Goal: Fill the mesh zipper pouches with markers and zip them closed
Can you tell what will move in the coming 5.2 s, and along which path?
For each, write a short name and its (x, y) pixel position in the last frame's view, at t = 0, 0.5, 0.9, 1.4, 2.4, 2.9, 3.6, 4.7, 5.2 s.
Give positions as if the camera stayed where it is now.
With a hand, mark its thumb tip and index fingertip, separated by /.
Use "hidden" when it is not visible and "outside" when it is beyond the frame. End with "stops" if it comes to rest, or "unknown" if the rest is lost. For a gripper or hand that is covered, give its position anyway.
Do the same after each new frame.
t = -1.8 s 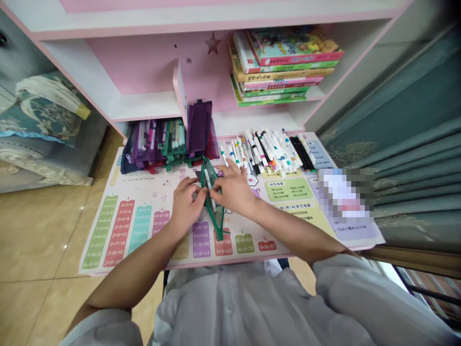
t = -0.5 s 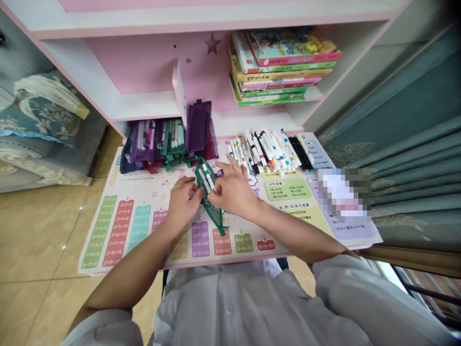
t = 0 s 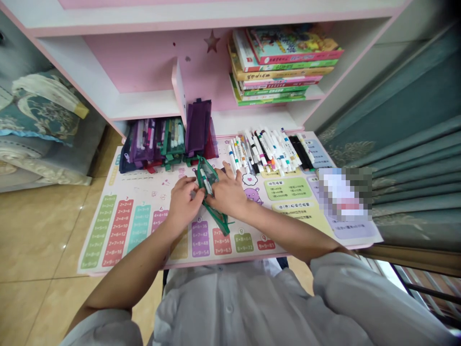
white marker with blue bands: (232, 157) (232, 157) (231, 158) (222, 161) hidden hidden hidden hidden hidden
white marker with teal bands: hidden hidden hidden hidden hidden (234, 155) (214, 174) hidden hidden
right hand: (208, 195)/(211, 192) (230, 163)/(234, 161) (230, 164)/(234, 162) (223, 173)/(227, 178) (222, 166)/(226, 167) (231, 163)/(235, 160) (220, 188)/(223, 193) (231, 162)/(237, 156) (235, 163)/(238, 160)

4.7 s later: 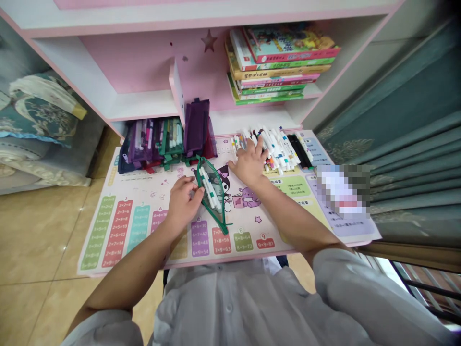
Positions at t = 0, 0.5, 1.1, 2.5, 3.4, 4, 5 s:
white marker with yellow bands: (234, 149) (235, 152) (214, 175) hidden hidden hidden hidden
white marker with green bands: hidden hidden hidden (235, 149) (234, 151) (219, 164) hidden
right hand: (229, 161)/(235, 155) (234, 162)/(236, 159) (219, 189)/(222, 194) (245, 160)/(244, 159) (238, 160)/(239, 156) (225, 177)/(225, 179) (219, 169)/(221, 172)

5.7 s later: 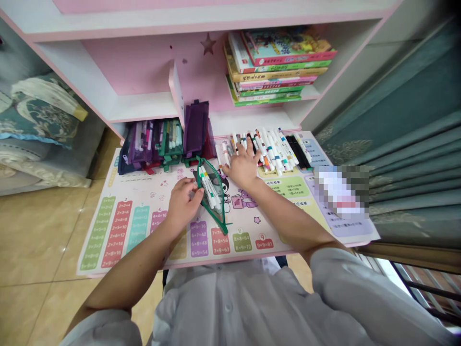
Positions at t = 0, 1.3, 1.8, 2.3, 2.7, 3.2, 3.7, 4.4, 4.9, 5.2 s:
white marker with red-orange bands: (226, 155) (210, 185) hidden hidden hidden hidden hidden hidden hidden hidden
white marker with gray bands: (220, 156) (220, 156) (220, 156) (221, 158) (211, 176) (208, 183) hidden hidden hidden hidden
white marker with brown bands: hidden hidden hidden hidden hidden (230, 155) (230, 155) (232, 157) (211, 185) (211, 186)
right hand: (224, 165)/(227, 161) (209, 192)/(212, 189) (219, 169)/(224, 168) (222, 171)/(223, 172) (215, 192)/(217, 194) (211, 196)/(211, 191) (224, 170)/(227, 170) (232, 167)/(234, 166) (219, 192)/(219, 192) (214, 192)/(216, 189)

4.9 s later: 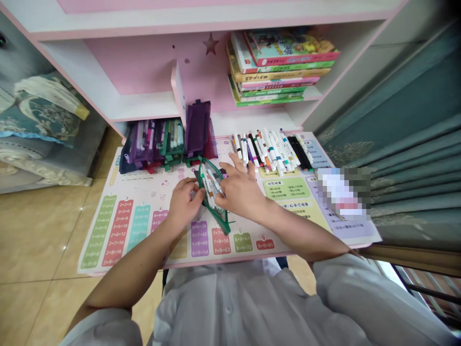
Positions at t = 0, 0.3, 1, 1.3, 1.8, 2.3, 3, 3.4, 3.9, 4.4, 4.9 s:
green mesh zipper pouch: (214, 195) (214, 196) (211, 198) (206, 206) (200, 211) (214, 191) (215, 183) (221, 184) stops
left hand: (202, 189)/(199, 195) (202, 189)/(200, 196) (198, 192)/(203, 190) (196, 193)/(203, 190) (199, 195)/(204, 196) (196, 197)/(191, 189) (190, 189)/(189, 189) (189, 191)/(190, 191) (188, 189)/(190, 191) (191, 190)/(190, 191) (192, 192)/(190, 192)
right hand: (221, 192)/(220, 193) (215, 192)/(217, 189) (225, 172)/(218, 172) (231, 177)/(210, 171) (225, 187)/(220, 191) (239, 184)/(243, 187) (227, 187)/(228, 179) (187, 198)/(198, 193) (193, 188)/(196, 193) (195, 186)/(197, 193) (198, 185)/(199, 193)

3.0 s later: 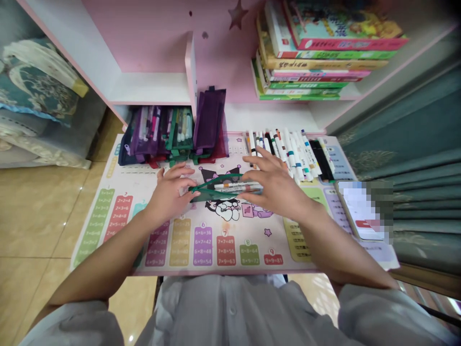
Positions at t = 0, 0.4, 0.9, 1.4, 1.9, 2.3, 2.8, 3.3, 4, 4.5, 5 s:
right hand: (240, 194)/(242, 185) (194, 204)/(206, 198) (201, 193)/(204, 198) (203, 190)/(205, 197) (207, 188)/(208, 197) (210, 188)/(211, 197) (212, 188)/(213, 197) (215, 187)/(215, 196) (218, 185)/(220, 195) (221, 186)/(221, 194) (223, 185)/(224, 194)

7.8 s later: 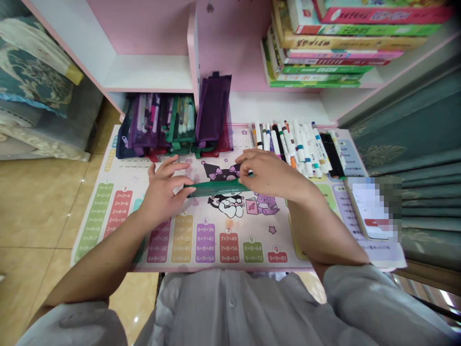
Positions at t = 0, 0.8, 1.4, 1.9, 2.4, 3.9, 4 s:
right hand: (244, 176)/(247, 186) (253, 176)/(254, 184) (259, 177)/(263, 183) (259, 178)/(264, 183) (262, 177)/(270, 183) unknown

